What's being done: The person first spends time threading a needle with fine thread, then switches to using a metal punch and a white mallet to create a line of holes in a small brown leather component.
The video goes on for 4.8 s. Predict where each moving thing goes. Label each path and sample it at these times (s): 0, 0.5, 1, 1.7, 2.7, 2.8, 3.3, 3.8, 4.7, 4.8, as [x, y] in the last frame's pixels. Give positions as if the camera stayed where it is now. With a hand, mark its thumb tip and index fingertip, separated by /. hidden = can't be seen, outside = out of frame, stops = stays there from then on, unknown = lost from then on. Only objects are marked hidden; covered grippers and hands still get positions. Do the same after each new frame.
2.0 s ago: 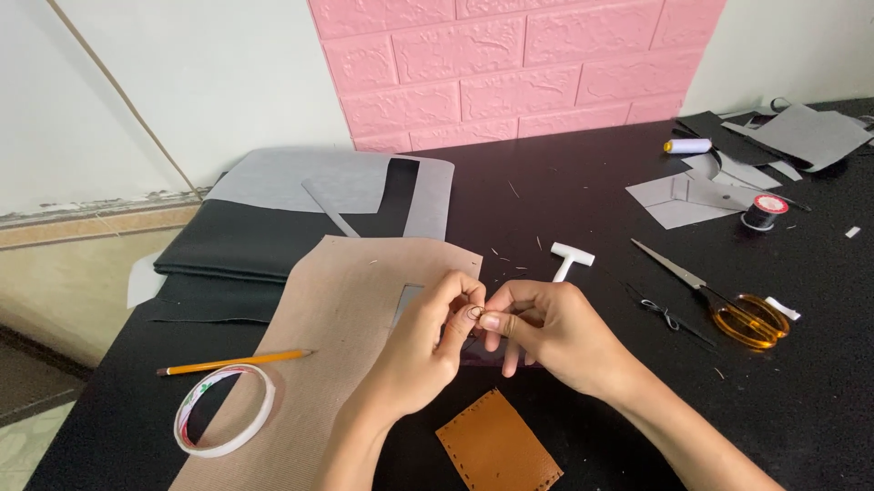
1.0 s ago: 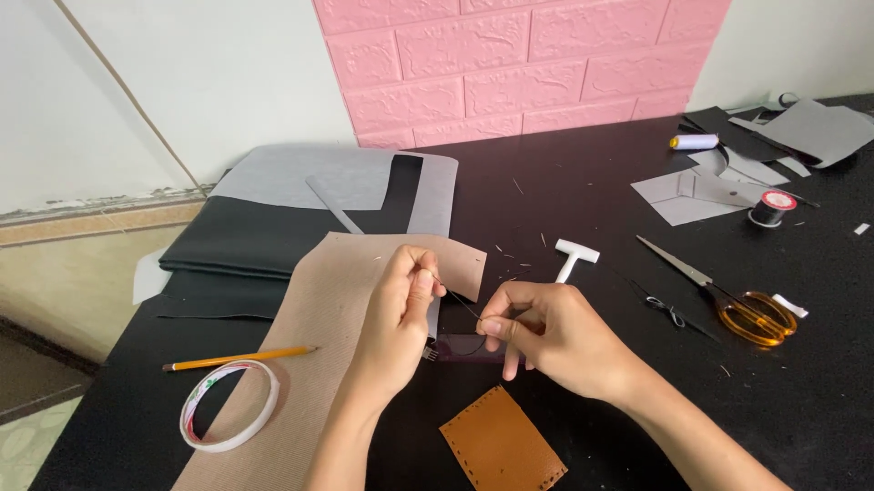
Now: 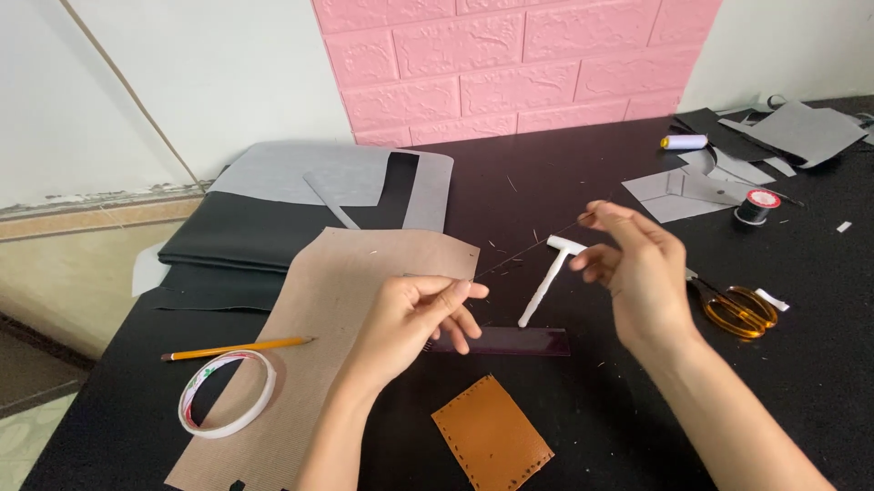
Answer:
needle with fine black thread: [519, 252] [494, 233] [504, 239] [548, 254] [749, 251] [749, 250] [753, 251] stops
metal pronged punch: [415, 342] [415, 342] [415, 342] [415, 342] [415, 342] [415, 342] [417, 343] [453, 298] [496, 247] [497, 245]
left hand: [469, 285]/[484, 292] [417, 250]/[424, 253] [425, 262]/[423, 268] [450, 289]/[454, 284] [391, 266]/[400, 241] [373, 277]/[379, 248] [404, 360]/[415, 341] [445, 302]/[456, 300] [486, 374]/[463, 331] [498, 403]/[480, 360]
right hand: [607, 210]/[588, 206] [597, 208]/[583, 212] [586, 216]/[589, 216] [670, 221]/[666, 229] [871, 216]/[843, 231] [837, 225]/[871, 213] [661, 221]/[688, 178] [480, 322]/[464, 295] [497, 279]/[499, 298] [502, 275]/[505, 284]

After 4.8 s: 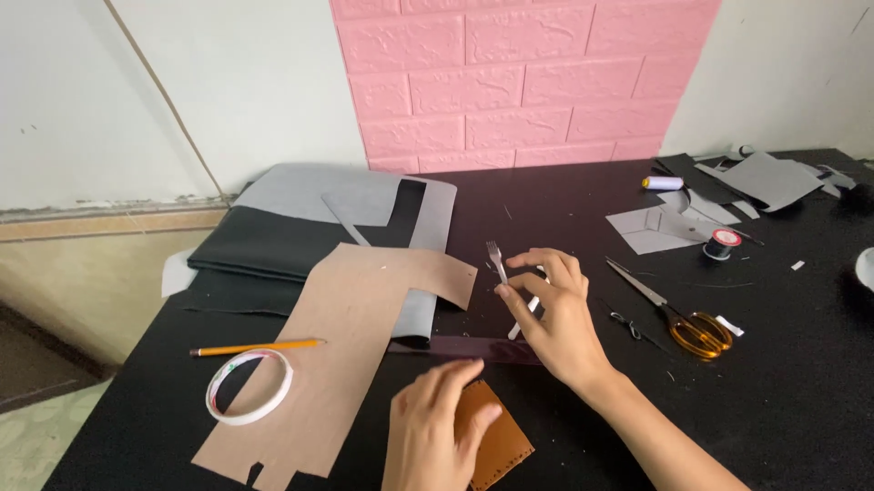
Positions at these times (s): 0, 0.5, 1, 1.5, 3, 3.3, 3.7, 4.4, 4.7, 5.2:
metal pronged punch: [498, 267] [495, 276] [501, 277] [501, 280] [452, 349] [466, 360] [465, 360] [464, 375] [463, 384] [460, 396]
small brown leather piece: [492, 436] [481, 428] [468, 439] [452, 416] [424, 416] [428, 421] [430, 422] [430, 420] [432, 422] [430, 431]
left hand: [495, 399]/[481, 364] [497, 433]/[469, 379] [466, 427]/[453, 372] [516, 450]/[480, 382] [378, 393]/[394, 393] [384, 392]/[396, 388] [390, 393]/[401, 384] [418, 398]/[406, 374] [417, 398]/[404, 378] [419, 398]/[408, 370]
right hand: [501, 293]/[504, 301] [499, 294]/[497, 284] [508, 278]/[509, 276] [509, 281]/[511, 274] [450, 351]/[428, 375] [439, 401]/[436, 391] [439, 402]/[448, 402] [441, 396]/[452, 398] [446, 398]/[450, 401] [437, 418]/[441, 417]

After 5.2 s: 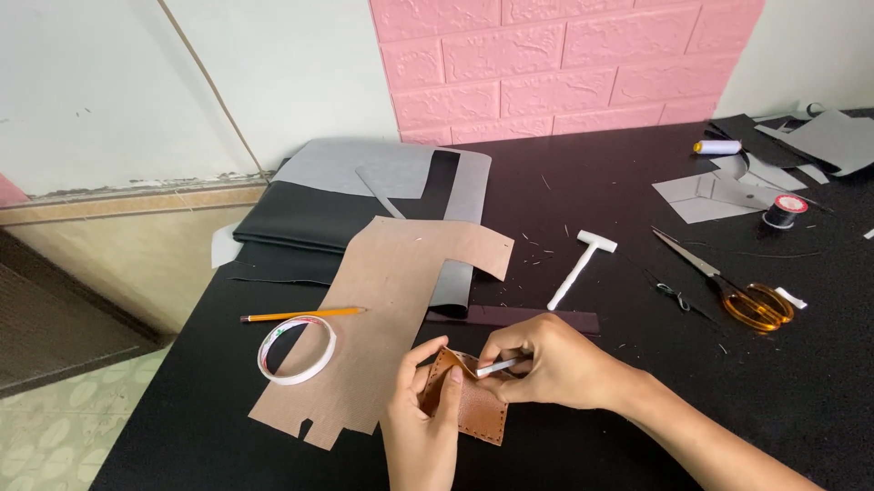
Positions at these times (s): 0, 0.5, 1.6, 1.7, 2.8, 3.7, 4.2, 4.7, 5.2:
metal pronged punch: [500, 366] [499, 369] [517, 279] [514, 282] [481, 334] [463, 352] stops
small brown leather piece: [470, 400] [471, 404] [495, 410] [497, 409] [490, 409] [457, 422] stops
left hand: [460, 366]/[447, 340] [455, 364]/[447, 340] [498, 412]/[493, 399] [497, 419]/[499, 399] [491, 428]/[502, 398] [429, 427]/[398, 383] [395, 428]/[398, 391] [430, 441]/[414, 401] [455, 437]/[403, 390]
right hand: [478, 386]/[482, 385] [476, 389]/[479, 391] [516, 281]/[491, 304] [512, 285]/[488, 309] [475, 325]/[491, 351] [453, 372]/[458, 364] [455, 365]/[466, 363] stops

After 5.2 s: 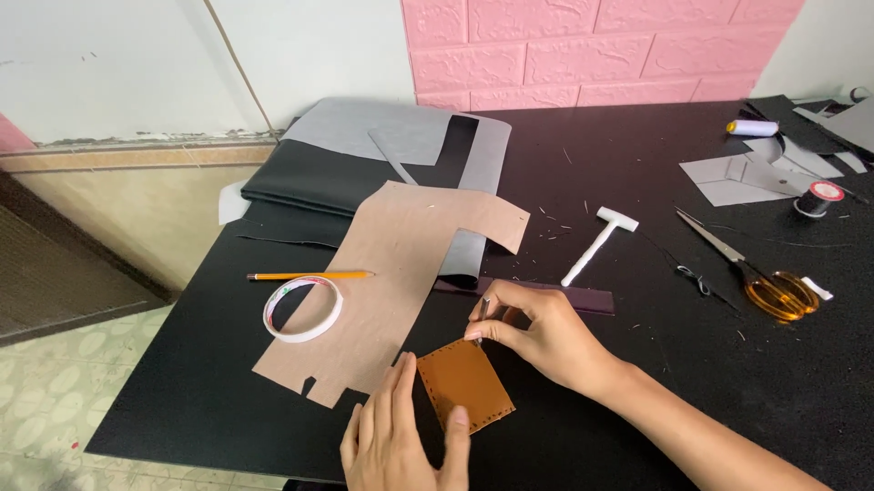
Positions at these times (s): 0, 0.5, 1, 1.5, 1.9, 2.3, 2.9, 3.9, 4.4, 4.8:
metal pronged punch: [482, 319] [483, 318] [484, 319] [484, 319] [485, 319] [484, 320] [494, 306] [499, 304] stops
left hand: [462, 405]/[411, 355] [472, 418]/[414, 359] [464, 430]/[415, 361] [463, 440]/[415, 362] [460, 441]/[424, 352] [456, 441]/[438, 361] stops
right hand: [467, 332]/[482, 331] [468, 331]/[482, 330] [468, 329]/[488, 334] [467, 331]/[485, 335] [468, 330]/[481, 332] [471, 334]/[493, 330] [481, 306]/[502, 316] [487, 296]/[503, 313] [489, 294]/[507, 312] [490, 295]/[498, 307]

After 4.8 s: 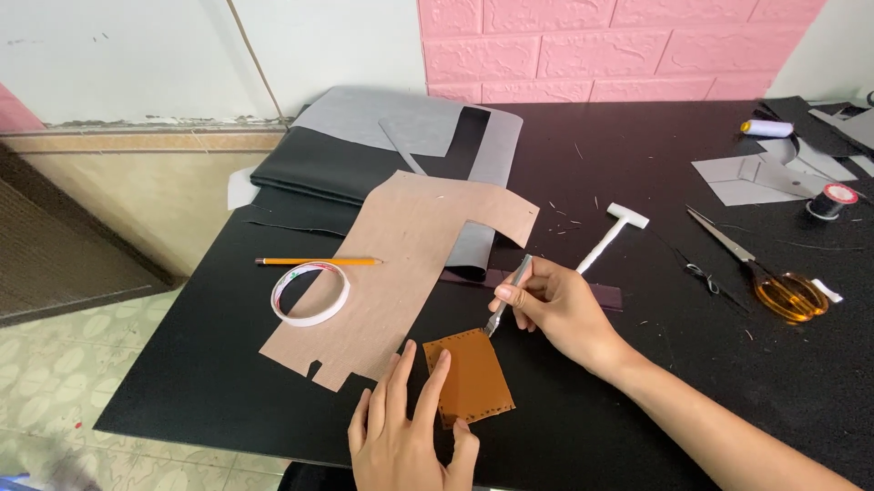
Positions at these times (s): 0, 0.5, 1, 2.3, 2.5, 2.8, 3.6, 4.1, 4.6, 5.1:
metal pronged punch: [509, 295] [507, 295] [507, 294] [506, 295] [505, 296] [499, 299] [492, 307] [483, 312] [499, 305] [502, 310]
left hand: [459, 430]/[446, 354] [459, 429]/[445, 353] [459, 429]/[445, 353] [460, 429]/[444, 353] [461, 429]/[445, 353] [461, 431]/[445, 352] [460, 432]/[446, 353] [481, 337]/[478, 289] [508, 306]/[500, 291] [513, 316]/[507, 301]
right hand: [499, 285]/[506, 298] [499, 288]/[510, 301] [499, 287]/[506, 298] [496, 287]/[508, 300] [496, 288]/[510, 301] [488, 299]/[514, 306] [477, 316]/[505, 316] [475, 327]/[492, 327] [490, 313]/[501, 325] [562, 251]/[561, 243]

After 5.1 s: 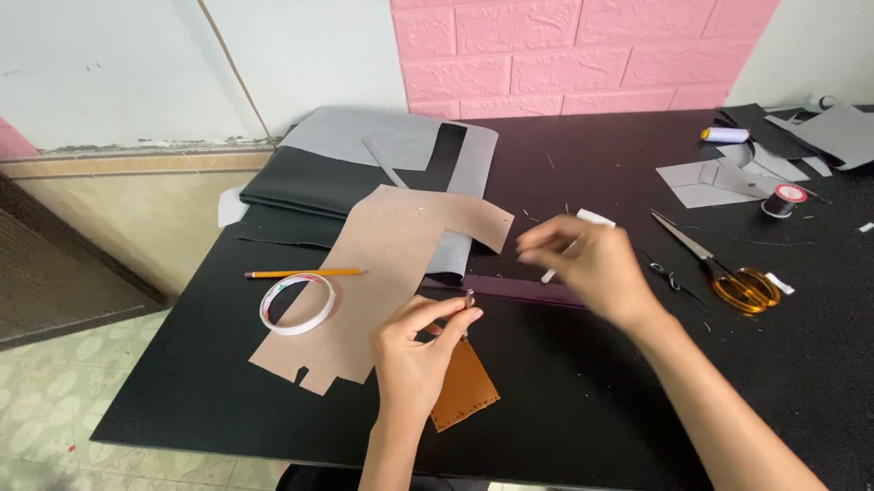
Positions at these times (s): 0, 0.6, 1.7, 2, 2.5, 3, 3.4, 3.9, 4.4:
metal pronged punch: [467, 310] [460, 313] [458, 314] [459, 314] [448, 294] [454, 291] [450, 302] [456, 296] [457, 296]
white mallet: [580, 237] [576, 242] [584, 219] [581, 177] [527, 192] [510, 243] [500, 283] [540, 233] [510, 276]
left hand: [477, 315]/[471, 302] [469, 318]/[464, 306] [467, 322]/[462, 311] [467, 322]/[461, 310] [455, 299]/[451, 289] [460, 300]/[457, 290] [454, 304]/[453, 288] [460, 303]/[460, 293] [460, 303]/[459, 292]
right hand: [524, 254]/[523, 247] [534, 260]/[528, 249] [580, 245]/[596, 254] [587, 210]/[591, 223] [556, 226]/[561, 225] [545, 247]/[523, 266] [537, 242]/[582, 274] [551, 211]/[561, 261] [555, 214]/[552, 258]

